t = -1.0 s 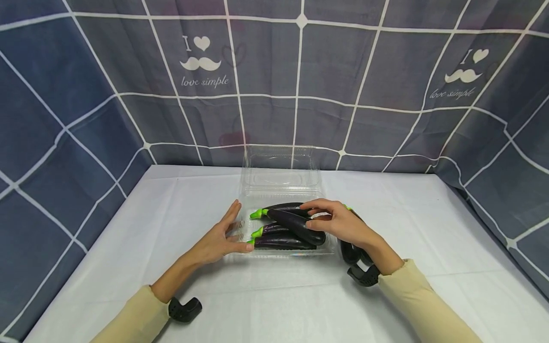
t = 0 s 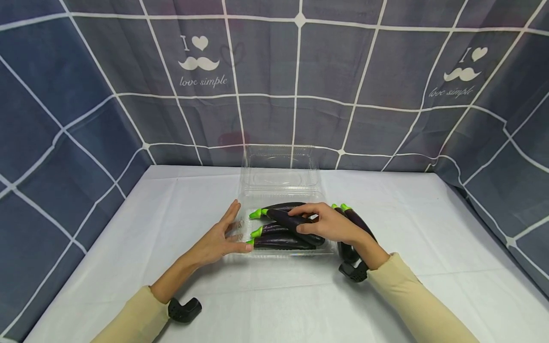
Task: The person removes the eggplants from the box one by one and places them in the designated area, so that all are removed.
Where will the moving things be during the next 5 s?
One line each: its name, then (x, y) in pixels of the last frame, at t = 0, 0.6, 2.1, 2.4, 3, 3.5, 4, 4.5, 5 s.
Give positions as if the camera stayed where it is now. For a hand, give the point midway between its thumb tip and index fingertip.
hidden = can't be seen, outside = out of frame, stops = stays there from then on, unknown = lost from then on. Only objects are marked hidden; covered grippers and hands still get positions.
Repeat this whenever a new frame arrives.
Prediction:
dark purple eggplant: (294, 224) (294, 224) (299, 217) (304, 217) (316, 220) (335, 222) (358, 225) (378, 228) (384, 232)
right hand: (290, 224) (290, 224) (297, 214) (301, 213) (316, 218) (334, 221) (357, 222) (378, 225) (384, 227)

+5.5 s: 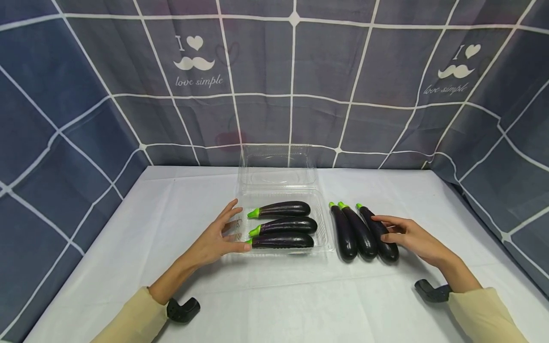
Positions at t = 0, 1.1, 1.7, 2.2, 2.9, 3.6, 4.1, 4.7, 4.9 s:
right hand: (376, 229) (377, 228) (379, 226) (380, 222) (340, 217) (290, 228) (276, 235) (274, 239) (273, 240)

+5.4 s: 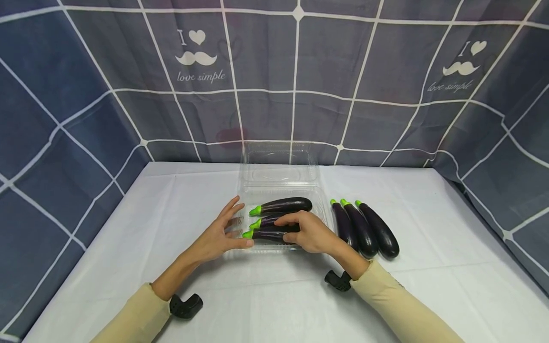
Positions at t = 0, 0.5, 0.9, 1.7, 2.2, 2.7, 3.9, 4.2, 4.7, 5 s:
dark purple eggplant: (277, 235) (275, 230) (275, 226) (284, 215) (289, 212) (293, 216) (310, 220) (322, 222) (342, 222) (362, 223)
right hand: (275, 234) (275, 231) (275, 227) (281, 212) (284, 211) (288, 216) (304, 221) (318, 224) (340, 222) (359, 223)

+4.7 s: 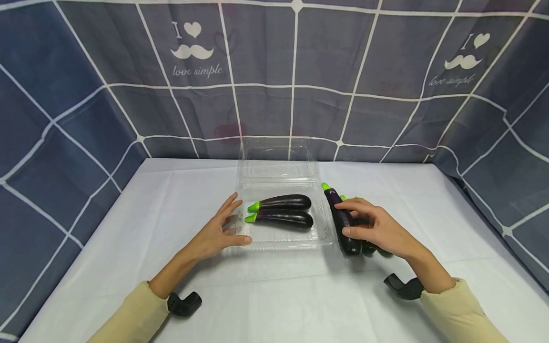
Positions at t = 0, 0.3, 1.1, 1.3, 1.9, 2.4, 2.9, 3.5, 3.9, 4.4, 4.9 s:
dark purple eggplant: (341, 219) (362, 220) (402, 221) (402, 221) (399, 225) stops
right hand: (338, 220) (358, 220) (398, 217) (397, 218) (394, 222) (396, 221) (397, 224) (397, 224) (401, 220) (396, 211) (365, 208)

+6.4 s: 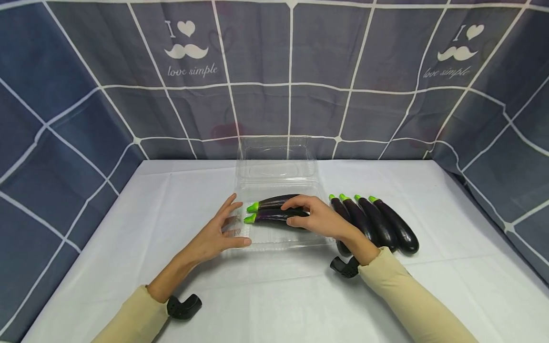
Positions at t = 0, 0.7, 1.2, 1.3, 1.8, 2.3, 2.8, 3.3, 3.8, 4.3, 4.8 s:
dark purple eggplant: (279, 217) (278, 224) (278, 226) (278, 226) (277, 222) (283, 211) (290, 209) (290, 209) (290, 208) (291, 207) (302, 203)
right hand: (282, 216) (276, 225) (277, 234) (277, 234) (277, 229) (280, 214) (283, 211) (285, 209) (284, 210) (286, 208) (298, 205)

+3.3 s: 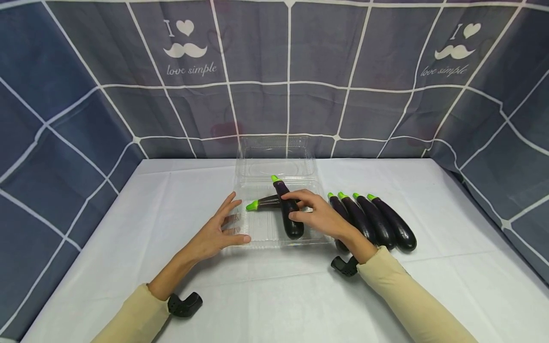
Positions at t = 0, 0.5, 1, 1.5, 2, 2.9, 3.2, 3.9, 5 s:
dark purple eggplant: (288, 207) (288, 206) (289, 205) (300, 201) (332, 205) (394, 214) (407, 211) (414, 217) (409, 220)
right hand: (283, 207) (283, 208) (285, 206) (297, 203) (331, 206) (395, 215) (407, 211) (414, 218) (411, 214)

